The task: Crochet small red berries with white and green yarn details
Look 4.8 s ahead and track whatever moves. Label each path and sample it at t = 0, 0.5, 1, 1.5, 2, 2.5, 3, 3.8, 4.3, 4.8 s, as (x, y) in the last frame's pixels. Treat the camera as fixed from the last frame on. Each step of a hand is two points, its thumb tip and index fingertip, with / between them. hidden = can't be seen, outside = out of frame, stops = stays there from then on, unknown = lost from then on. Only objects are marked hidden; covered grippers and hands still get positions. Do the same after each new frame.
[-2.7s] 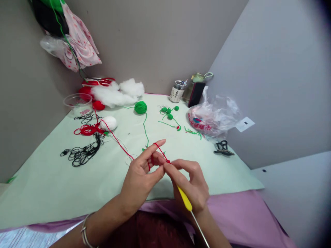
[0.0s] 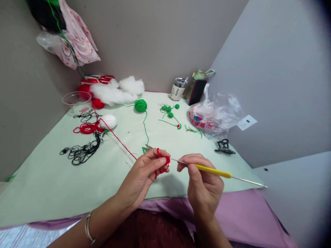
yellow-handled crochet hook: (214, 172) (212, 174) (205, 172) (207, 162) (182, 201) (207, 176) (208, 165) (196, 180) (213, 170) (211, 165)
small red crocheted berry piece: (167, 161) (167, 162) (172, 164) (171, 164) (172, 164) (173, 164) (168, 163) (172, 164) (170, 165) (173, 164)
left hand: (168, 158)/(168, 157) (170, 157)/(168, 159) (174, 162)/(164, 139) (173, 159)/(170, 144) (174, 161)/(166, 142) (176, 162)/(173, 148) (172, 158)/(171, 146) (175, 163)/(170, 142) (172, 160)/(171, 147) (174, 162)/(171, 146)
right hand: (189, 163)/(183, 162) (187, 166)/(182, 165) (180, 165)/(174, 163) (192, 159)/(182, 160) (172, 173)/(163, 165) (182, 163)/(176, 163) (190, 160)/(182, 160) (176, 165)/(170, 161) (190, 163)/(182, 162) (191, 161)/(184, 162)

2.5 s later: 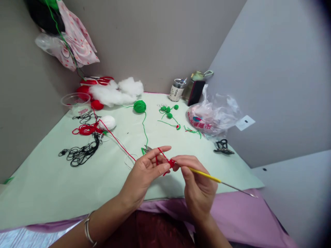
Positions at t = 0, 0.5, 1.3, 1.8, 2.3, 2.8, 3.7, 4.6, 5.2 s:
yellow-handled crochet hook: (206, 176) (207, 165) (195, 180) (212, 169) (209, 165) (211, 165) (199, 184) (187, 196) (207, 170)
right hand: (181, 164)/(175, 163) (189, 160)/(181, 160) (175, 165)/(169, 162) (189, 163)/(181, 162) (190, 161)/(183, 162) (192, 162)/(185, 164) (175, 170)/(168, 164) (175, 169)/(169, 164) (183, 162)/(177, 162)

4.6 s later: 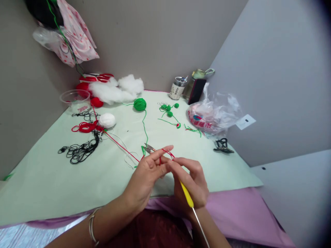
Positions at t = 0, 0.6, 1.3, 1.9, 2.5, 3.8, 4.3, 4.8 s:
yellow-handled crochet hook: (187, 195) (208, 169) (218, 174) (212, 168) (198, 173) (188, 193) (207, 165) (206, 179)
left hand: (176, 161)/(174, 147) (175, 161)/(174, 147) (172, 158)/(172, 147) (172, 157)/(172, 147) (175, 160)/(170, 141) (176, 161)/(175, 148) (173, 159)/(173, 150) (172, 159)/(171, 148)
right hand: (175, 168)/(169, 163) (183, 161)/(178, 160) (191, 165)/(183, 163) (190, 161)/(183, 161) (179, 163)/(173, 161) (176, 168)/(168, 163) (189, 160)/(184, 158) (182, 166)/(177, 162)

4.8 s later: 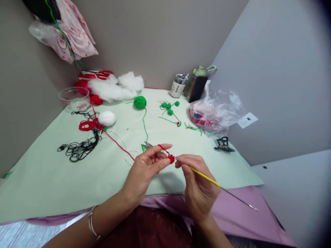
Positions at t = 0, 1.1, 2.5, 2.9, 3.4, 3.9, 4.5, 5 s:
yellow-handled crochet hook: (206, 178) (206, 185) (218, 170) (188, 192) (191, 191) (204, 179) (208, 171) (209, 167)
small red crocheted berry piece: (171, 159) (173, 161) (171, 161) (169, 165) (173, 164) (177, 164) (175, 161) (173, 161)
left hand: (172, 157)/(171, 146) (176, 158)/(174, 148) (173, 157)/(172, 145) (177, 159)/(175, 146) (176, 159)/(176, 147) (178, 163)/(176, 147) (174, 162)/(174, 149) (173, 158)/(171, 144)
right hand: (182, 164)/(177, 160) (181, 167)/(177, 162) (194, 163)/(186, 162) (175, 170)/(168, 163) (178, 166)/(171, 161) (181, 164)/(178, 159) (185, 161)/(181, 157) (188, 160)/(182, 158)

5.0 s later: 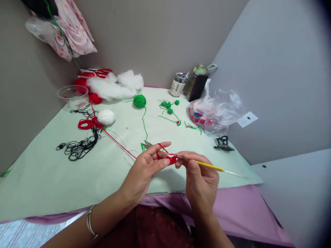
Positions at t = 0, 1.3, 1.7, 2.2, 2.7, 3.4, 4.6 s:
yellow-handled crochet hook: (209, 166) (210, 183) (207, 185) (207, 183) (202, 181) (202, 164) (192, 165)
left hand: (173, 157)/(171, 143) (171, 159)/(170, 145) (169, 158)/(167, 141) (171, 156)/(168, 143) (179, 163)/(173, 141) (179, 169)/(173, 142) (166, 158)/(173, 152)
right hand: (188, 159)/(182, 156) (182, 169)/(175, 165) (181, 168)/(175, 165) (183, 168)/(177, 163) (178, 165)/(172, 162) (180, 159)/(175, 158) (168, 166)/(171, 165)

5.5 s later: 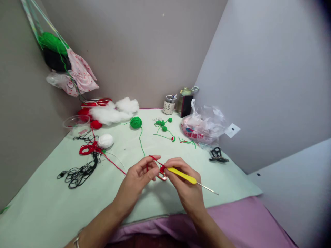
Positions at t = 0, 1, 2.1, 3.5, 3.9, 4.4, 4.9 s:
yellow-handled crochet hook: (184, 176) (141, 163) (139, 166) (140, 169) (147, 168) (148, 171) (150, 170)
small red crocheted berry piece: (162, 170) (145, 150) (150, 152) (148, 151) stops
left hand: (162, 166)/(162, 159) (144, 142)/(146, 142) (152, 153)/(152, 154) (152, 152)/(150, 153) (148, 146)/(148, 150) (151, 151)/(147, 151) (148, 148)/(150, 148)
right hand: (165, 169)/(164, 169) (146, 149)/(146, 145) (154, 145)/(154, 149) (154, 142)/(153, 147) (149, 153)/(144, 155) (150, 149)/(149, 152) (150, 147)/(150, 151)

